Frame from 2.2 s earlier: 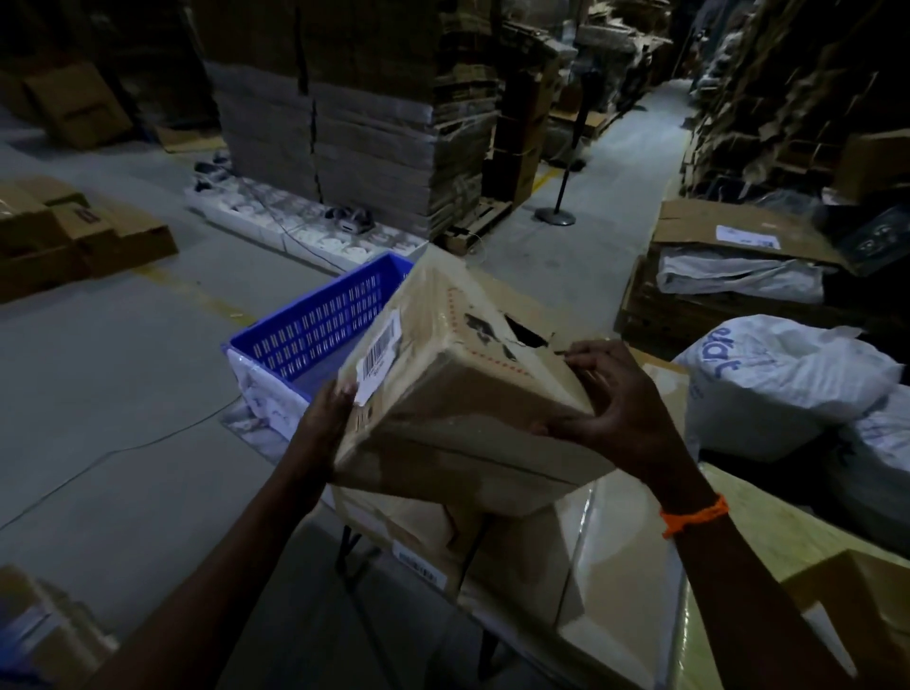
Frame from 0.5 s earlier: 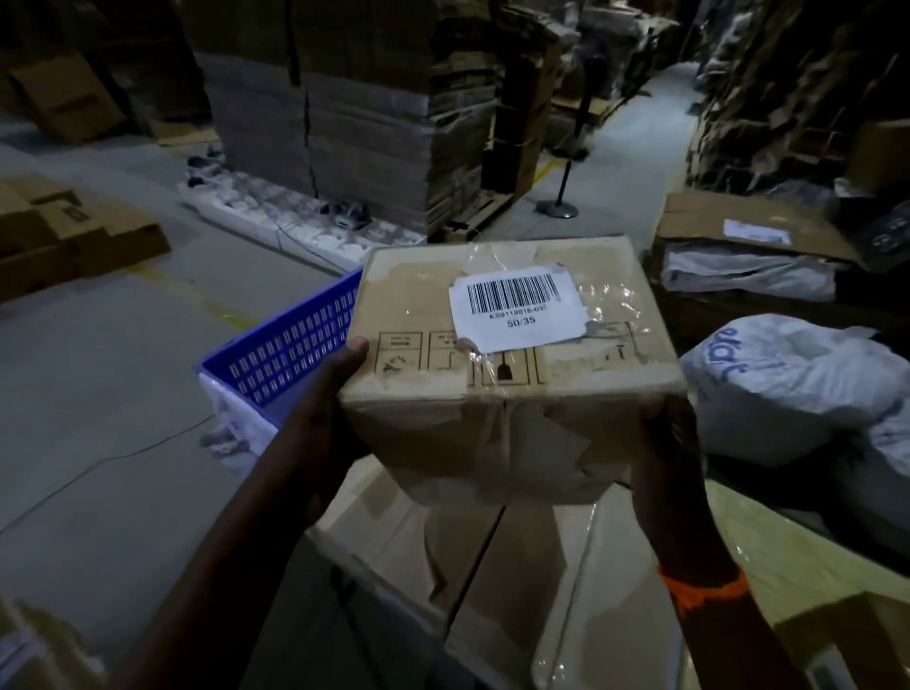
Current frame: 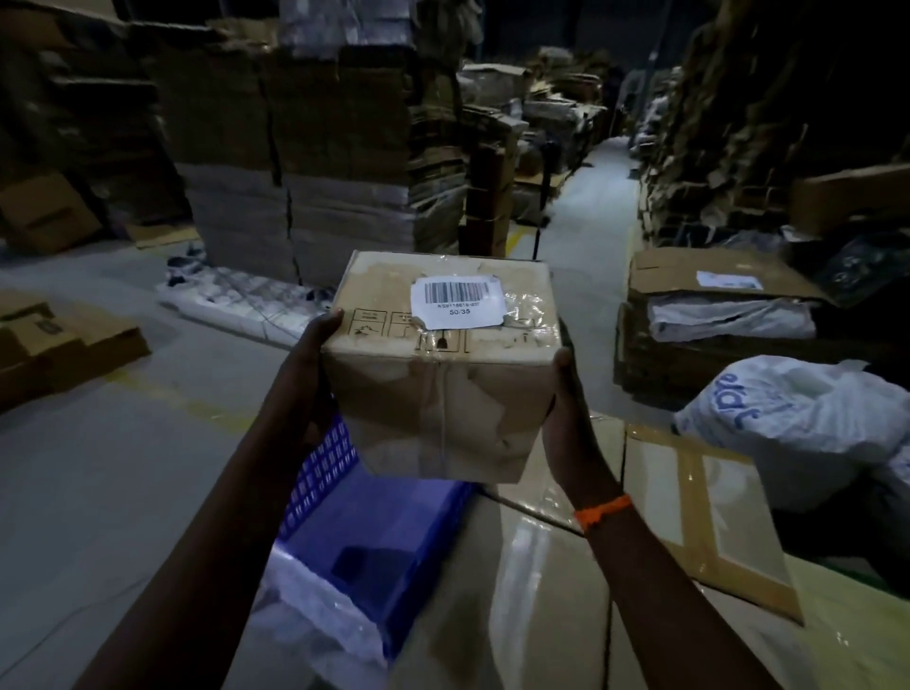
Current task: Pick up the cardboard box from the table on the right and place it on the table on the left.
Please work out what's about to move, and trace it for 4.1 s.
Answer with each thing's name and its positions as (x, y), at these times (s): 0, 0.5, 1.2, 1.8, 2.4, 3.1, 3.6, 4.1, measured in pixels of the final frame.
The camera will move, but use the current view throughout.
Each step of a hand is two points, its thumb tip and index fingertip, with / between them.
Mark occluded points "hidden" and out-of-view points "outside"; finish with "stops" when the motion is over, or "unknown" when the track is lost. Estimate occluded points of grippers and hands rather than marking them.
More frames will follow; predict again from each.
pale taped cardboard box with barcode label: hidden (401, 354) (419, 380) (415, 384) hidden hidden hidden (451, 409)

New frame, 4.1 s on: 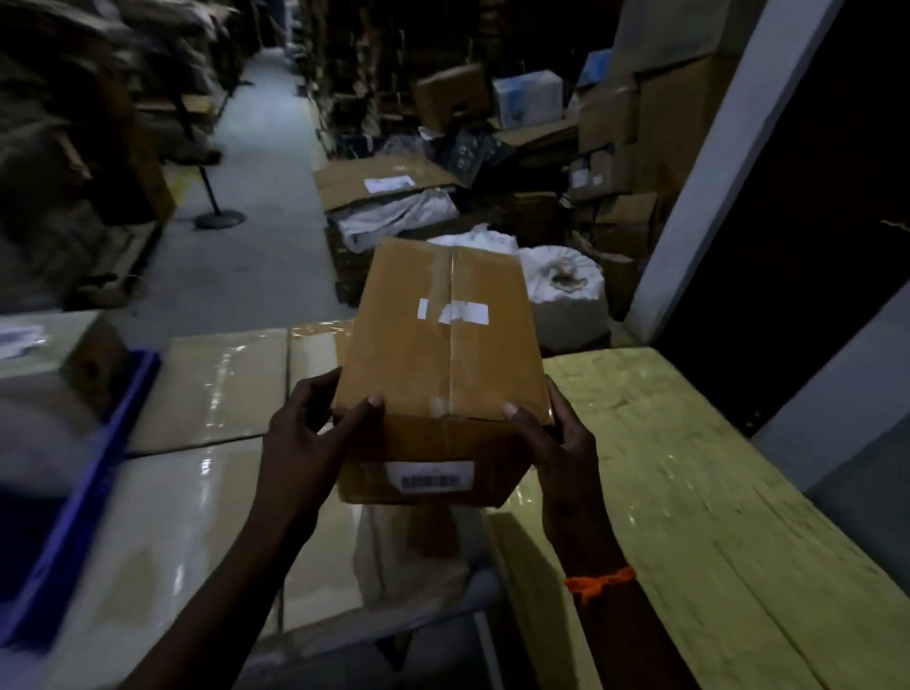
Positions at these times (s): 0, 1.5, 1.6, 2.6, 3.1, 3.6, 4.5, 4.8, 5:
brown cardboard box with hazard diamond labels: (441, 370) (272, 449) (271, 420) (274, 418) (278, 422) (281, 425) (275, 460) (279, 469) (272, 442)
right hand: (502, 407)/(528, 370) (345, 322)/(326, 342) (348, 301)/(326, 317) (354, 332)/(334, 333) unknown

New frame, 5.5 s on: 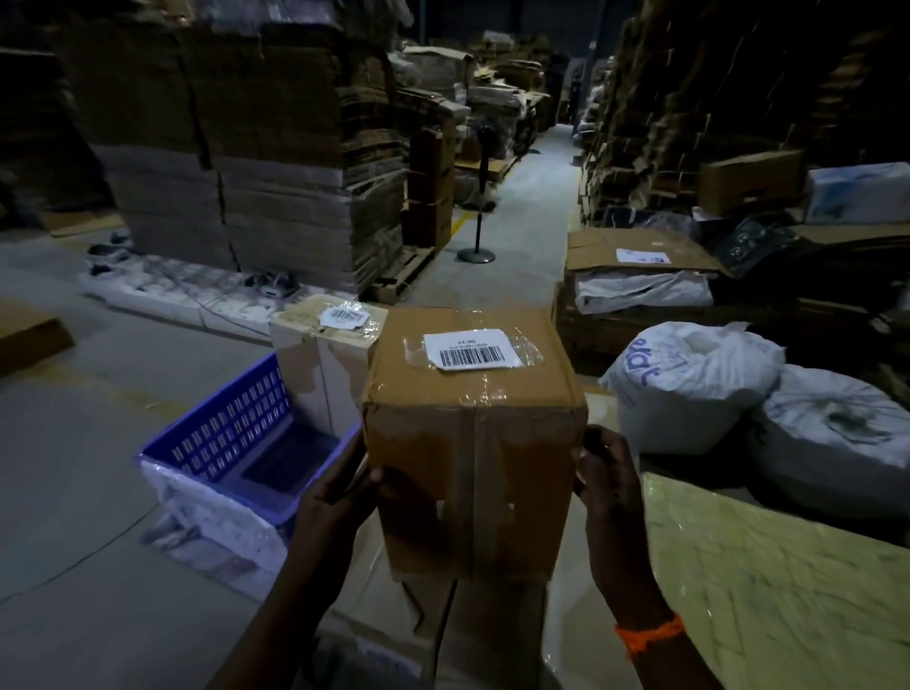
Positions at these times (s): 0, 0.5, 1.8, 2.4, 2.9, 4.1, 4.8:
brown cardboard box with hazard diamond labels: (473, 438) (492, 436) (626, 443) (530, 483) (526, 462) (492, 501) (504, 484)
left hand: (380, 479)/(375, 431) (396, 482)/(386, 446) (533, 472)/(483, 413) (440, 478)/(405, 432) (431, 409)/(419, 387) (403, 431)/(392, 427) (387, 526)/(364, 455)
right hand: (581, 447)/(574, 429) (426, 443)/(445, 367) (794, 463)/(790, 417) (668, 505)/(668, 479) (631, 414)/(625, 409) (600, 452)/(592, 450) (667, 474)/(650, 454)

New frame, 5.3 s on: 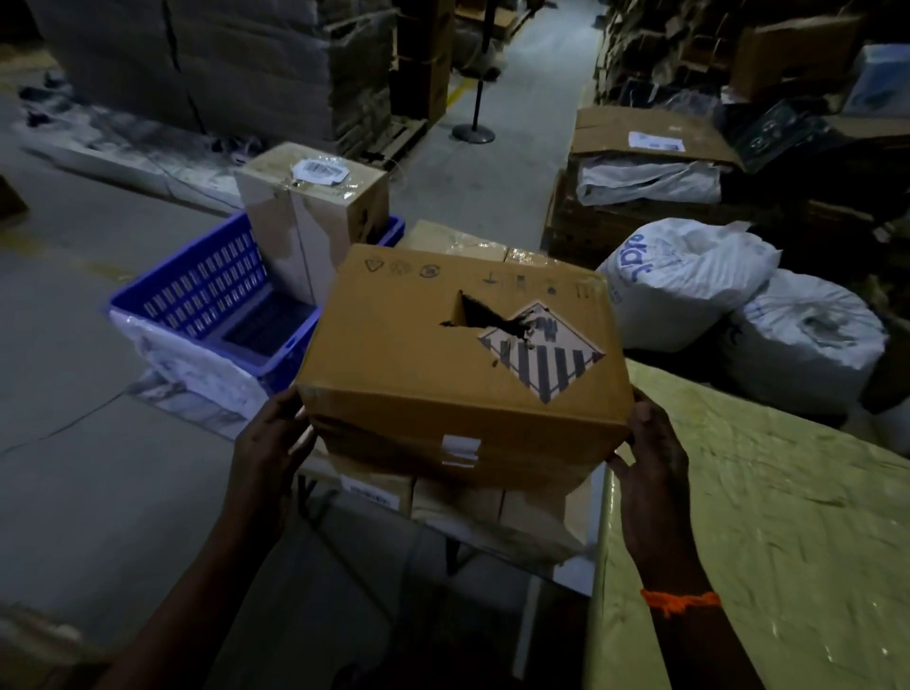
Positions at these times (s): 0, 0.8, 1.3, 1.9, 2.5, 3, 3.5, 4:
brown cardboard box with hazard diamond labels: (464, 367) (489, 321) (432, 306) (422, 345) (401, 353) (400, 345) (434, 307) (388, 300)
left hand: (303, 409)/(318, 389) (404, 351)/(361, 266) (412, 374)/(421, 287) (320, 382)/(300, 318) (484, 382)/(475, 306) (485, 371)/(459, 273) (354, 337)/(316, 273) (305, 325)/(271, 264)
right hand: (640, 404)/(622, 385) (665, 390)/(643, 375) (590, 311)/(588, 286) (484, 364)/(486, 324) (535, 401)/(575, 368) (558, 383)/(533, 388) (554, 310)/(543, 285) (505, 310)/(507, 275)

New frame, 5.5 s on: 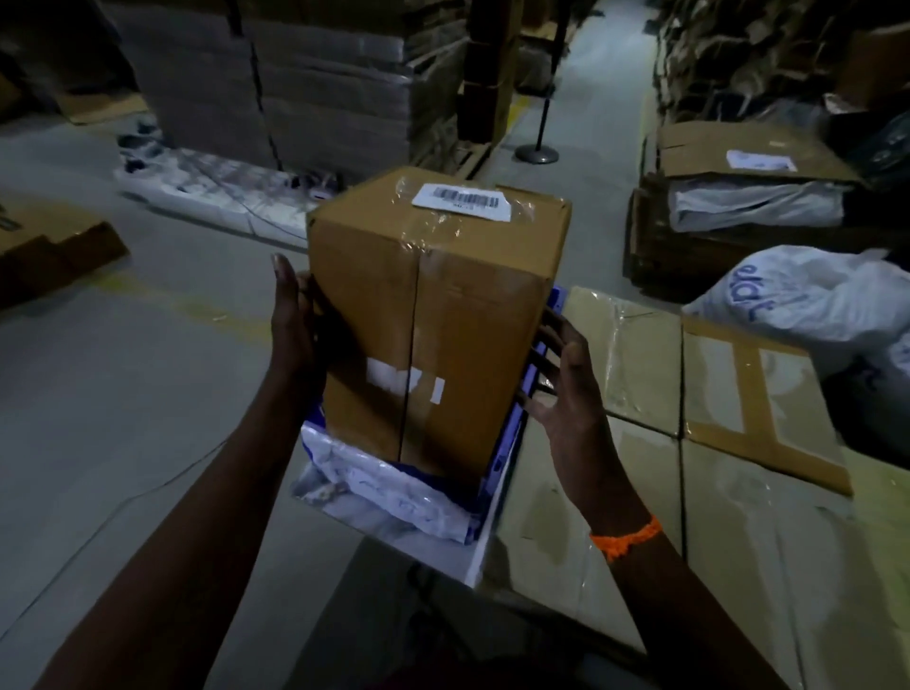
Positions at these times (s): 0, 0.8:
brown cardboard box with hazard diamond labels: (429, 324) (423, 353)
left hand: (289, 250)/(338, 260) (332, 329)/(370, 343)
right hand: (562, 343)/(547, 312) (497, 398)/(498, 388)

